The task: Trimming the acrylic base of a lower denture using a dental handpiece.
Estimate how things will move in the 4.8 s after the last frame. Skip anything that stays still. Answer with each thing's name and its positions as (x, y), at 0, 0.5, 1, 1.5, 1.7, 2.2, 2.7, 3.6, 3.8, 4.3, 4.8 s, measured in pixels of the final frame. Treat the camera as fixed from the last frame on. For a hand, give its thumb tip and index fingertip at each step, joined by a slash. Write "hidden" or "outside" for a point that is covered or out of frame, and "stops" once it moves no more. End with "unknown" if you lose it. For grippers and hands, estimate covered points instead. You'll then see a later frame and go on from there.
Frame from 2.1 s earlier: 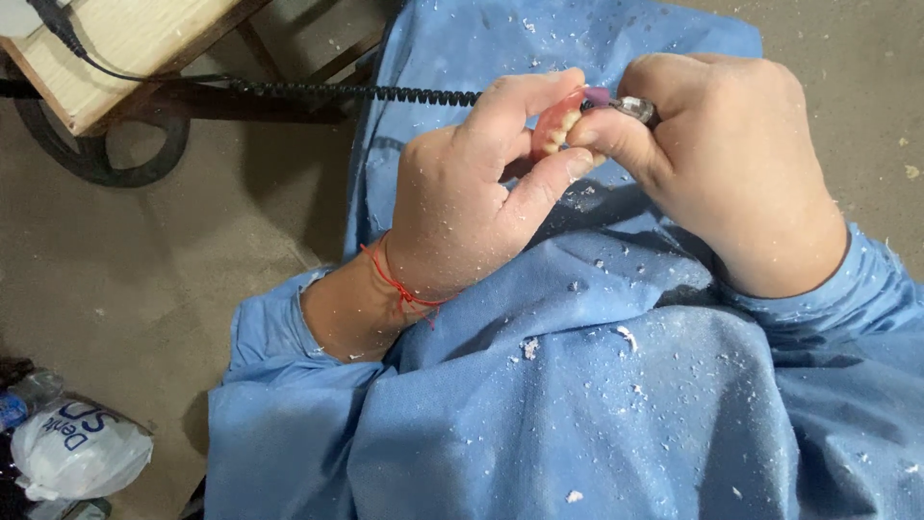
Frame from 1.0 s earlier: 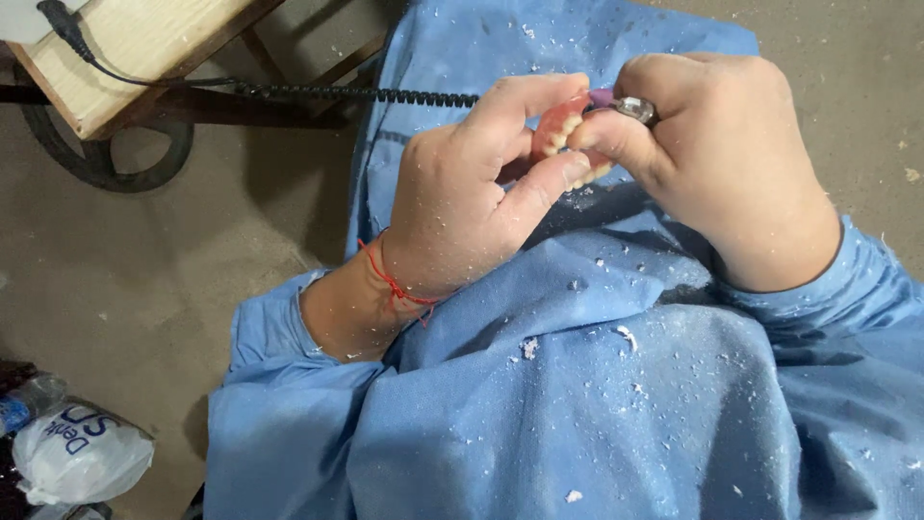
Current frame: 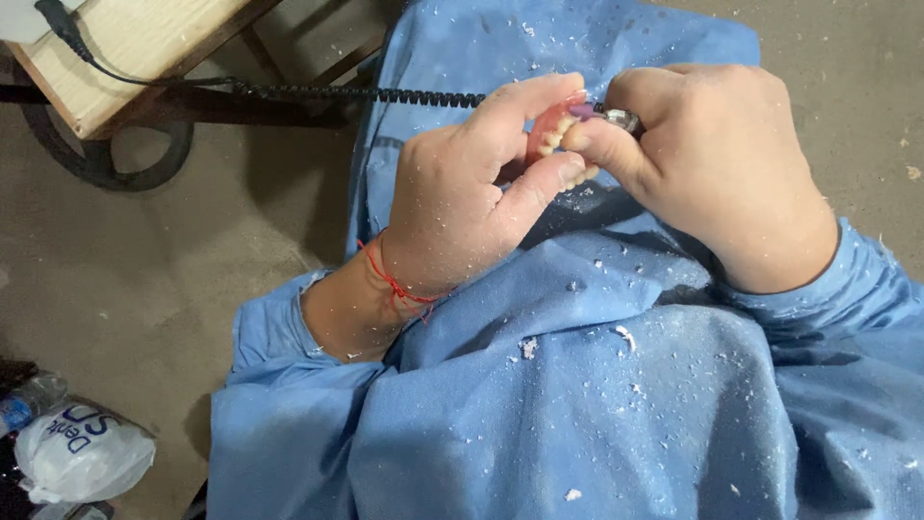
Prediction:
pink lower denture: (553, 137) (558, 141) (560, 138) (561, 139) (562, 140) (569, 182) (564, 191) (561, 179) (563, 150) (589, 151) (570, 145)
corded dental handpiece with purple bur: (622, 121) (632, 114) (643, 114) (644, 125) (635, 125) (664, 99) (636, 110) (650, 102) (715, 107) (698, 131) (647, 123)
left hand: (571, 161)/(566, 90) (579, 162)/(575, 89) (575, 159)/(576, 87) (591, 169)/(575, 89) (590, 167)/(577, 90) (567, 130)/(582, 94) (565, 144)/(578, 100) (559, 140)/(568, 86) (547, 140)/(531, 67) (594, 173)/(609, 119) (575, 155)/(584, 112)
right hand: (565, 131)/(643, 140) (570, 124)/(642, 143) (579, 115)/(650, 148) (578, 135)/(646, 140) (571, 140)/(653, 137) (602, 121)/(650, 105) (571, 133)/(642, 123) (593, 129)/(639, 118) (646, 123)/(636, 129) (612, 132)/(630, 130) (590, 139)/(655, 140)

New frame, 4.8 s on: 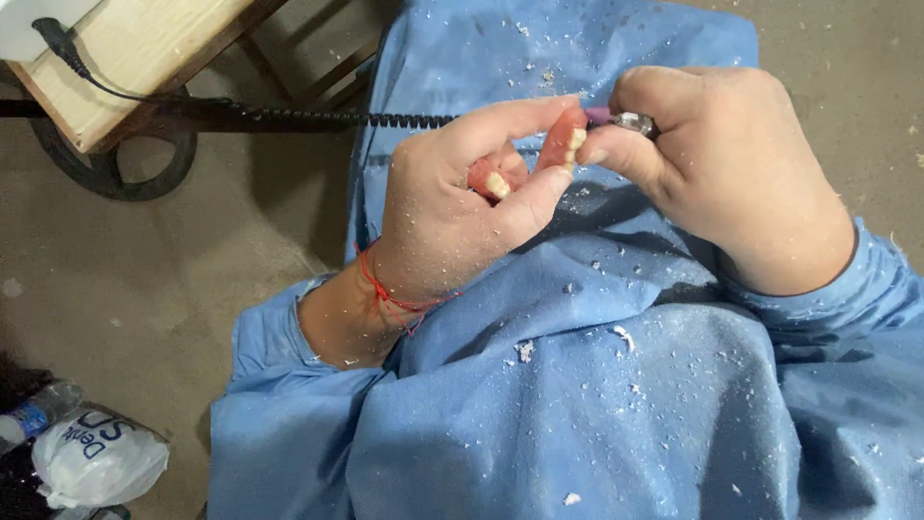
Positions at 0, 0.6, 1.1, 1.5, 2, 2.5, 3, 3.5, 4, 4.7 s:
corded dental handpiece with purple bur: (637, 124) (626, 132) (622, 126) (624, 118) (620, 130) (622, 127) (631, 125) (628, 126) (624, 126) (618, 124)
left hand: (563, 159)/(570, 117) (556, 164)/(564, 120) (543, 167)/(558, 121) (546, 159)/(562, 125) (544, 158)/(555, 120) (542, 166)/(561, 128) (557, 173)/(576, 126) (559, 171)/(574, 124) (550, 166)/(567, 118) (543, 166)/(559, 123)
right hand: (579, 142)/(646, 140) (571, 145)/(645, 143) (568, 149)/(653, 139) (565, 148)/(649, 132) (565, 147)/(650, 139) (567, 151)/(648, 138) (578, 160)/(629, 133) (577, 153)/(625, 135) (571, 146)/(632, 132) (559, 147)/(643, 134)

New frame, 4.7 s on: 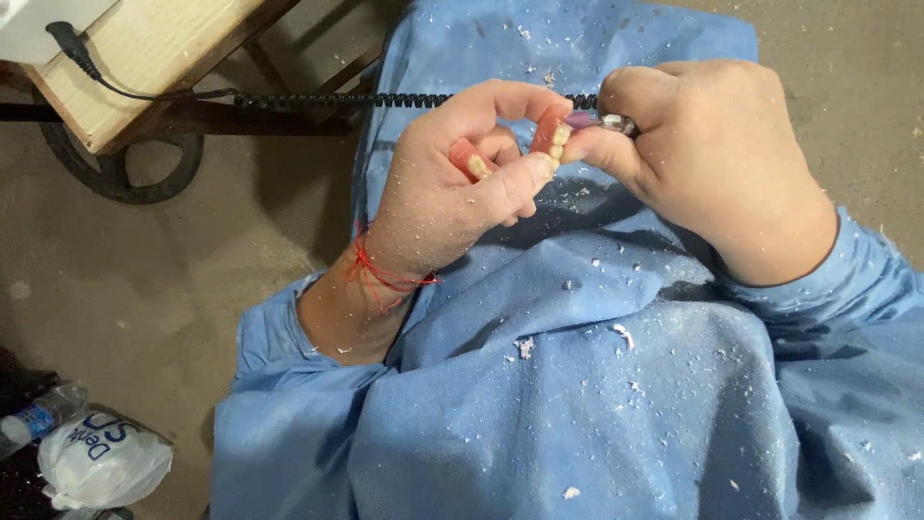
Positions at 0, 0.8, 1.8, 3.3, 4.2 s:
pink lower denture: (549, 143) (558, 148) (523, 153) (551, 153) (577, 147)
corded dental handpiece with purple bur: (618, 124) (624, 125) (613, 123) (688, 68) (679, 108)
left hand: (544, 164)/(560, 122) (555, 164)/(570, 124) (519, 161)/(557, 120) (532, 139)/(503, 143) (570, 145)/(527, 132)
right hand: (560, 146)/(643, 134) (571, 158)/(633, 133) (549, 149)/(664, 133) (624, 48)/(616, 67) (595, 108)/(601, 143)

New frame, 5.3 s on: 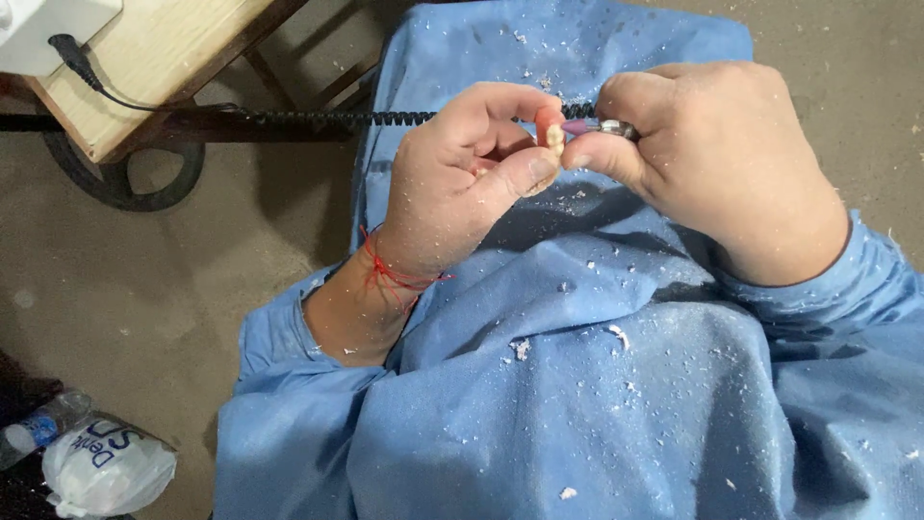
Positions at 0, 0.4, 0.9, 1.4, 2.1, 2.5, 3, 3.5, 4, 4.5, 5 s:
pink lower denture: (550, 142) (539, 141) (551, 147) (540, 148) (547, 148) (546, 143) (540, 138) (533, 130) (533, 122) (529, 117) (523, 111)
corded dental handpiece with purple bur: (618, 129) (647, 122) (631, 130) (617, 158) (616, 156) (617, 152) (609, 156) (602, 156) (607, 145) (602, 145) (594, 146)
left hand: (546, 158)/(554, 117) (537, 135)/(539, 111) (536, 127)/(582, 78) (525, 119)/(530, 109) (537, 133)/(527, 113) (534, 128)/(525, 106) (527, 121)/(521, 101) (517, 113)/(513, 81) (513, 107)/(511, 69) (511, 104)/(513, 79) (505, 101)/(499, 76)
right hand: (566, 156)/(642, 135) (585, 165)/(628, 127) (570, 169)/(612, 128) (552, 195)/(632, 157) (552, 191)/(655, 162) (547, 192)/(655, 157) (544, 191)/(646, 163) (537, 183)/(641, 162) (540, 182)/(639, 151) (536, 173)/(635, 153) (533, 168)/(635, 156)

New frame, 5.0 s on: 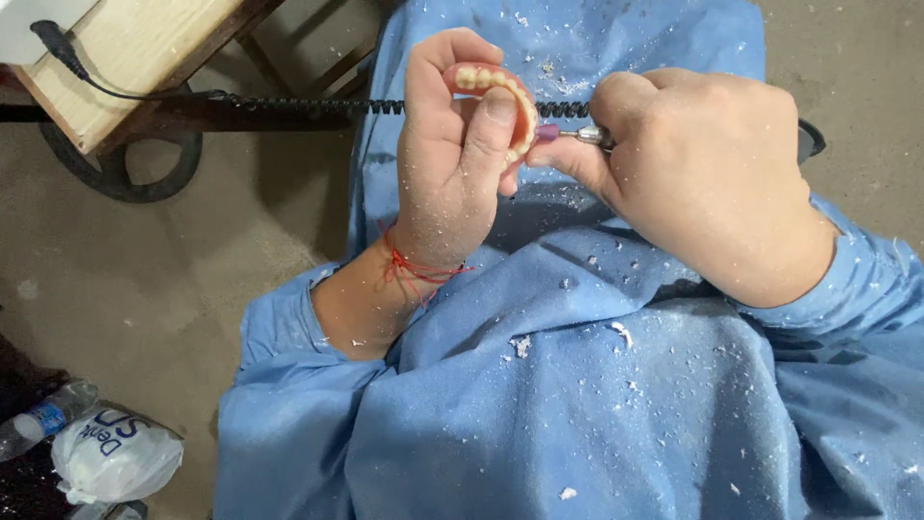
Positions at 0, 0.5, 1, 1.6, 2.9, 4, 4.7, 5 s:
pink lower denture: (521, 101) (524, 99) (521, 101) (532, 126) (537, 120) (575, 136) (590, 172) (588, 171)
corded dental handpiece with purple bur: (596, 136) (597, 137) (622, 127) (612, 152) (644, 155) (671, 119) (624, 143) (621, 144)
left hand: (502, 91)/(496, 64) (504, 88)/(487, 61) (529, 114)/(481, 71) (533, 132)/(541, 105) (534, 119)/(543, 99) (572, 158)/(569, 118) (579, 194)/(578, 166) (578, 192)/(574, 160)
right hand: (533, 160)/(639, 146) (531, 161)/(635, 146) (545, 162)/(643, 131) (550, 197)/(652, 155) (560, 192)/(598, 104) (618, 157)/(616, 123) (609, 202)/(600, 149) (608, 196)/(595, 156)

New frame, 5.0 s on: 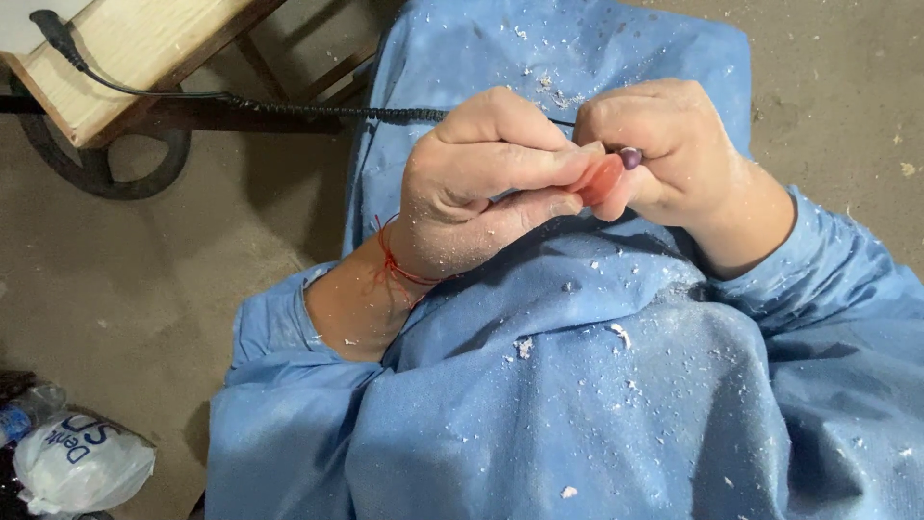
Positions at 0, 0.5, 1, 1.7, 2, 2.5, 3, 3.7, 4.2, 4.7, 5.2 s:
pink lower denture: (598, 178) (593, 174) (593, 173) (593, 182) (591, 183) (581, 211) (572, 229) (563, 242) (562, 240) (535, 136) (591, 160)
corded dental handpiece with purple bur: (627, 155) (628, 158) (638, 149) (635, 159) (643, 159) (631, 172) (628, 183) (616, 197) (623, 208) (670, 151) (717, 75)
left hand: (586, 198)/(586, 167) (587, 195)/(582, 159) (579, 191)/(583, 157) (585, 198)/(589, 165) (574, 199)/(580, 179) (577, 218)/(575, 205) (564, 224)/(558, 229) (568, 236)/(538, 241) (570, 236)/(535, 238) (572, 159)/(553, 93) (583, 199)/(581, 150)
right hand: (615, 203)/(599, 166) (607, 201)/(602, 165) (606, 196)/(612, 158) (611, 194)/(608, 160) (626, 195)/(621, 153) (608, 211)/(614, 169) (615, 232)/(612, 171) (605, 242)/(598, 183) (606, 240)/(605, 187) (586, 189)/(598, 141) (649, 57)/(646, 104)

